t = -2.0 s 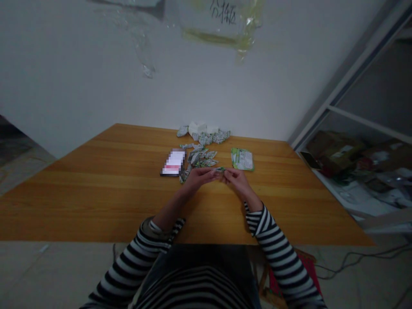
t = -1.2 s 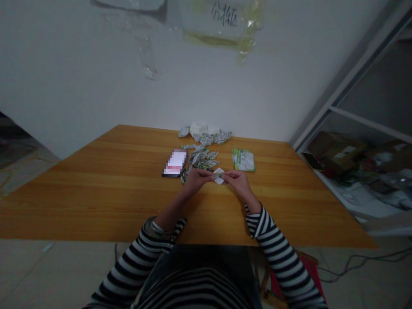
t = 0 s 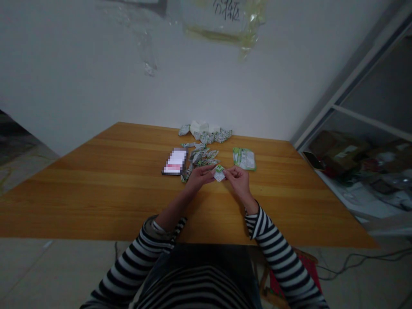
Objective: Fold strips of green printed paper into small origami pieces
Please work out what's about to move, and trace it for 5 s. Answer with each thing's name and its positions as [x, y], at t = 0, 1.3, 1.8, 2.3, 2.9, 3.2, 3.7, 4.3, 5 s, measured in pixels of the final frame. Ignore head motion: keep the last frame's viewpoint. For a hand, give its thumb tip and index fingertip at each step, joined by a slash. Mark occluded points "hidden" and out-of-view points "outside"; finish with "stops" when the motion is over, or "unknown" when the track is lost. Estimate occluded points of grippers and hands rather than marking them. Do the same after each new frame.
left hand: [217, 172]/[218, 167] [214, 170]/[216, 174] [216, 169]/[216, 179] [217, 172]/[216, 186] [216, 169]/[212, 173] [216, 167]/[212, 173] [218, 171]/[214, 176] [218, 171]/[214, 176] [219, 171]/[212, 171]
right hand: [223, 171]/[226, 173] [221, 173]/[221, 169] [211, 185]/[212, 165] [218, 180]/[218, 179] [221, 171]/[222, 175] [221, 170]/[223, 175] [219, 174]/[219, 176] [221, 169]/[220, 170] [221, 169]/[225, 168]

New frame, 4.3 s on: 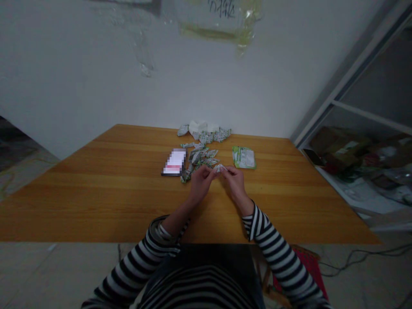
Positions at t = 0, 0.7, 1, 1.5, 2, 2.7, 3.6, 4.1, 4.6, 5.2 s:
small folded green printed paper boat: [219, 169] [219, 171] [217, 172] [205, 170] [207, 173] [208, 176] [207, 171] [203, 178] [206, 180] [203, 173]
left hand: [217, 171]/[213, 176] [218, 170]/[211, 171] [217, 173]/[216, 176] [203, 168]/[204, 178] [202, 179]/[207, 166] [201, 186]/[212, 172] [205, 172]/[209, 169] [202, 177]/[205, 172] [202, 182]/[205, 173] [200, 182]/[206, 177]
right hand: [220, 169]/[220, 170] [220, 169]/[224, 167] [218, 171]/[220, 166] [208, 166]/[204, 174] [207, 171]/[205, 167] [206, 179]/[207, 167] [212, 175]/[206, 175] [203, 181]/[204, 177] [206, 182]/[203, 177] [205, 177]/[203, 173]

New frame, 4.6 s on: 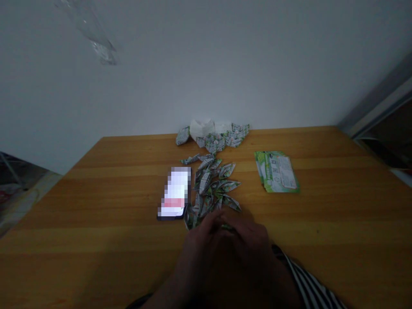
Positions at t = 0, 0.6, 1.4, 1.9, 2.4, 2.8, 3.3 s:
small folded green printed paper boat: [227, 227] [222, 217] [226, 219] [224, 220] [229, 228] [227, 227] [227, 221]
left hand: [221, 230]/[224, 212] [219, 231]/[227, 222] [211, 213]/[218, 213] [216, 218]/[222, 216] [224, 232]/[221, 225] [229, 240]/[216, 226] [214, 228]/[225, 219]
right hand: [228, 231]/[222, 220] [226, 228]/[222, 222] [240, 216]/[237, 216] [227, 231]/[231, 219] [229, 235]/[224, 223] [229, 231]/[227, 228] [234, 226]/[231, 227]

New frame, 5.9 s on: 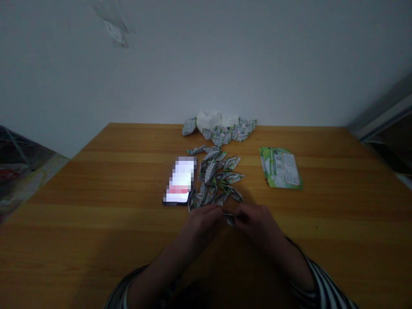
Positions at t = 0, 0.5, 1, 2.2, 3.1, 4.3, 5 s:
small folded green printed paper boat: [229, 217] [229, 209] [228, 206] [227, 214] [226, 222] [231, 216] [236, 208]
left hand: [220, 219]/[228, 224] [220, 211]/[223, 214] [221, 210]/[219, 200] [221, 214]/[226, 212] [225, 213]/[230, 227] [216, 222]/[228, 215] [215, 219]/[232, 204]
right hand: [238, 219]/[235, 221] [232, 218]/[227, 209] [231, 214]/[232, 200] [240, 216]/[229, 215] [243, 226]/[230, 209] [230, 218]/[226, 216] [246, 206]/[241, 208]

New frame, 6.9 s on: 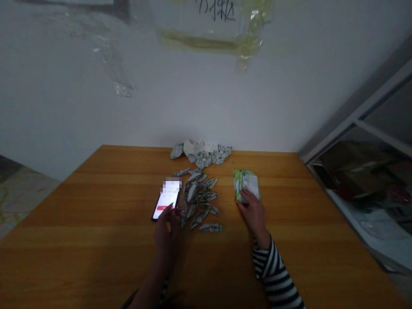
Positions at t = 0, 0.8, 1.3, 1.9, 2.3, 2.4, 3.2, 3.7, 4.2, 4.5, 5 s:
green and white printed paper sheet: [247, 185] [247, 185] [243, 184] [208, 198] [210, 210] [211, 209] [209, 202] [216, 203] [221, 202] stops
left hand: [174, 215]/[172, 206] [175, 216]/[173, 207] [205, 202]/[210, 197] [205, 196]/[209, 199] [208, 201]/[208, 204] [206, 198]/[207, 205] [207, 201]/[208, 201] [210, 201]/[219, 203] [217, 207]/[223, 207] [217, 206]/[224, 209] [216, 205]/[222, 217]
right hand: [238, 201]/[240, 190] [240, 200]/[240, 192] [241, 201]/[237, 192] [216, 217]/[206, 212] [224, 210]/[217, 205] [228, 210]/[219, 207] [235, 210]/[230, 198] [225, 202]/[226, 208] [229, 201]/[230, 210] [229, 201]/[231, 210] [230, 199]/[233, 197]

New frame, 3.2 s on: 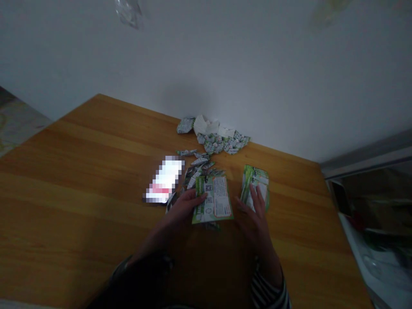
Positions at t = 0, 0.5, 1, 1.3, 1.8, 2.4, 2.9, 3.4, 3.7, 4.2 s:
green and white printed paper sheet: [212, 199] [221, 202] [226, 203] [226, 203] [228, 205] [221, 209] [220, 207] [216, 208] [218, 200] [223, 199]
left hand: [210, 197]/[211, 195] [215, 200]/[223, 202] [222, 209]/[227, 207] [222, 208]/[228, 210] [220, 206]/[223, 218] [216, 197]/[214, 204] [216, 202]/[216, 209] [214, 195]/[215, 203] [213, 196]/[215, 185] [218, 201]/[218, 203]
right hand: [239, 214]/[238, 200] [230, 202]/[229, 209] [236, 203]/[234, 213] [236, 203]/[235, 214] [237, 202]/[242, 199] [228, 203]/[223, 209] [227, 204]/[222, 209] [230, 204]/[225, 193] [227, 209]/[222, 206] [230, 203]/[227, 212]

